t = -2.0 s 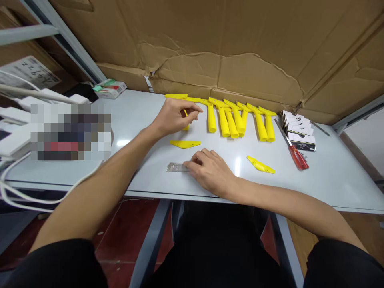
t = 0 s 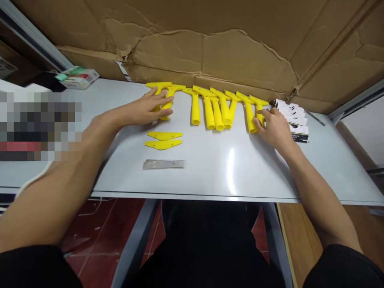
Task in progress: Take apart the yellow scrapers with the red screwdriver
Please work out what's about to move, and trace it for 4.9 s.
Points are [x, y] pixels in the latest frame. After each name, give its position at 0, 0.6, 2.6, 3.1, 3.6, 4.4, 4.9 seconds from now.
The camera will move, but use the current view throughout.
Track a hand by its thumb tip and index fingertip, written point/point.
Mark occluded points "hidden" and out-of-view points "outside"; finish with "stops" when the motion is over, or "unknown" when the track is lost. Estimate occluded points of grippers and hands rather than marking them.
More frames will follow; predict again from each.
yellow scraper with handle: [260, 111] [271, 96] hidden [242, 158] [244, 168] stops
small red screwdriver: hidden hidden hidden [170, 10] [251, 121] [240, 123] [245, 119]
left hand: [175, 112]/[175, 100] [176, 120]/[176, 93] [222, 154]/[219, 147] [222, 148]/[227, 124] [226, 160]/[230, 145] [226, 159]/[227, 144] [225, 159]/[228, 143]
right hand: [258, 119]/[259, 114] [270, 112]/[265, 104] unknown

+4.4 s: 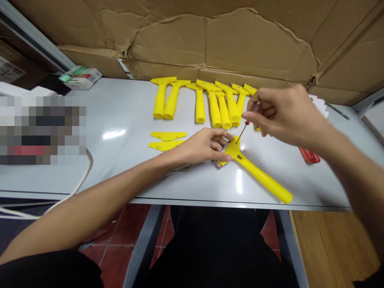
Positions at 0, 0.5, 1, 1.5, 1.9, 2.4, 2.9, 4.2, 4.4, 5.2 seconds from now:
small red screwdriver: [249, 119] [255, 114] [244, 125] [250, 123] [249, 129] [249, 126] [250, 120] [245, 128] [246, 129] [243, 138]
left hand: [234, 160]/[234, 143] [232, 159]/[234, 141] [232, 160]/[235, 141] [231, 160]/[235, 141] [232, 159]/[234, 141] [231, 161]/[234, 141] [232, 165]/[238, 141] [231, 168]/[237, 143] [231, 168]/[238, 143] [229, 169]/[240, 148]
right hand: [239, 116]/[249, 109] [250, 121]/[245, 120] [239, 127]/[247, 128] [240, 127]/[242, 122] [242, 124]/[238, 125] [243, 127]/[236, 127] [233, 126]/[257, 129] [243, 128]/[244, 128] [241, 128]/[252, 129] [237, 133]/[248, 144]

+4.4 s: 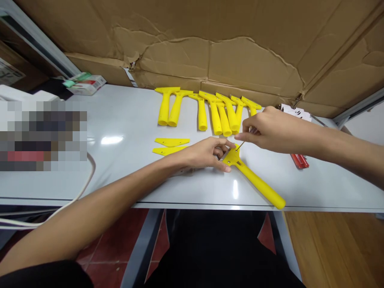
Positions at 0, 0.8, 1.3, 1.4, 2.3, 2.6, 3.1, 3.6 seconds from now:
small red screwdriver: [246, 138] [244, 146] [241, 148] [237, 153] [230, 157] [234, 153] [239, 146] [239, 145]
left hand: [233, 173]/[238, 150] [231, 173]/[240, 155] [232, 174]/[238, 158] [232, 174]/[234, 161] [229, 168]/[225, 157] [231, 166]/[229, 158] [234, 167]/[235, 147] [234, 168]/[236, 146]
right hand: [242, 137]/[251, 138] [239, 142]/[248, 151] [236, 144]/[247, 151] [236, 146]/[252, 154] [225, 145]/[234, 143] [248, 145]/[251, 150] [245, 141]/[244, 150] [245, 139]/[244, 149]

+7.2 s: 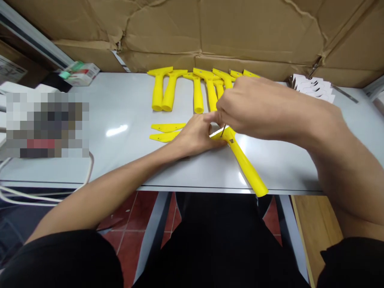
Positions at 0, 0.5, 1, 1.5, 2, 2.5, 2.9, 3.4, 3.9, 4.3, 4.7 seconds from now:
yellow scraper with handle: [241, 158] [243, 161] [244, 160] [244, 162] [243, 160] [243, 159] [245, 159] [256, 135] [259, 135] [294, 143] [294, 143]
small red screwdriver: [224, 128] [223, 131] [225, 127] [226, 123] outside [355, 93] hidden hidden hidden hidden hidden
metal scraper blade: [217, 132] [215, 135] [216, 134] [217, 133] [226, 123] [224, 125] [221, 128] [216, 126] [220, 122] [219, 117] [221, 118]
yellow cover plate: hidden hidden hidden hidden hidden hidden hidden [219, 133] [219, 131] [227, 120] [232, 117]
left hand: [225, 143]/[221, 132] [225, 142]/[221, 133] [224, 142]/[219, 133] [224, 142]/[224, 130] [228, 138]/[225, 123] [222, 129]/[222, 120] [220, 129]/[221, 119] [218, 132]/[221, 120] [216, 129]/[220, 125] [231, 127]/[219, 121] [232, 126]/[218, 122]

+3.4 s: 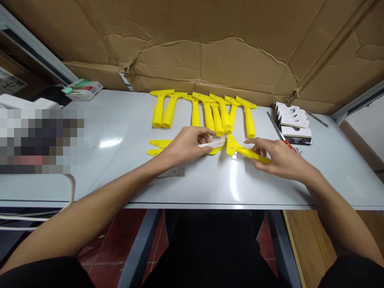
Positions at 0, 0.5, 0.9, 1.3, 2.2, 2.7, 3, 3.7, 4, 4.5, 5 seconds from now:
yellow scraper with handle: [247, 153] [250, 153] [278, 162] stops
metal scraper blade: [212, 144] [216, 141] [216, 138] [217, 139] [196, 112] [164, 173] [164, 173] [163, 179] [156, 182] [171, 181] [170, 176]
yellow cover plate: [215, 150] [215, 148] [223, 140] [227, 138] [236, 139] [229, 144] [223, 144] [214, 144] stops
left hand: [213, 149]/[217, 138] [212, 147]/[216, 143] [226, 147]/[216, 141] [227, 147]/[215, 142] [198, 124]/[196, 114] [165, 174]/[162, 175] [163, 173]/[162, 171] [165, 175]/[169, 173] [160, 178]/[155, 179] [168, 182]/[167, 181] [169, 179]/[176, 172]
right hand: [254, 161]/[244, 145] [255, 158]/[251, 151] [222, 159]/[224, 154] [224, 152]/[227, 152] [224, 157]/[231, 152] [223, 164]/[234, 154] [220, 161]/[232, 154] [219, 159]/[226, 153] stops

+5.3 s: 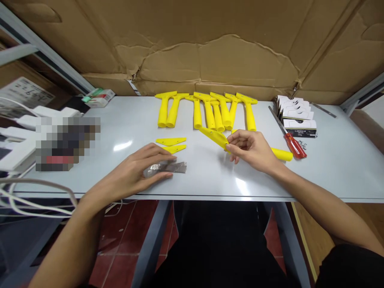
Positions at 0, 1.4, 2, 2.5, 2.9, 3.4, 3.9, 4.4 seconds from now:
yellow scraper with handle: [277, 154] [277, 154] [277, 154] [277, 154] [277, 154] [279, 133] [266, 145] [259, 141]
metal scraper blade: [157, 168] hidden hidden hidden hidden [180, 166] [180, 166] hidden
yellow cover plate: [215, 138] [219, 149] [219, 147] [214, 139] [207, 137] [205, 125] [206, 126] [212, 141]
left hand: [172, 170]/[179, 159] [214, 148]/[212, 147] [212, 148]/[212, 152] [206, 142]/[212, 137] [214, 135]/[214, 129] [213, 125]/[205, 126] [212, 125]/[206, 128] [221, 134]/[215, 139]
right hand: [221, 150]/[226, 145] [226, 151]/[227, 149] [226, 150]/[225, 149] [325, 103]/[328, 106] [277, 138]/[276, 133] [283, 146]/[279, 137] [275, 153]/[268, 144] [273, 151]/[264, 141]

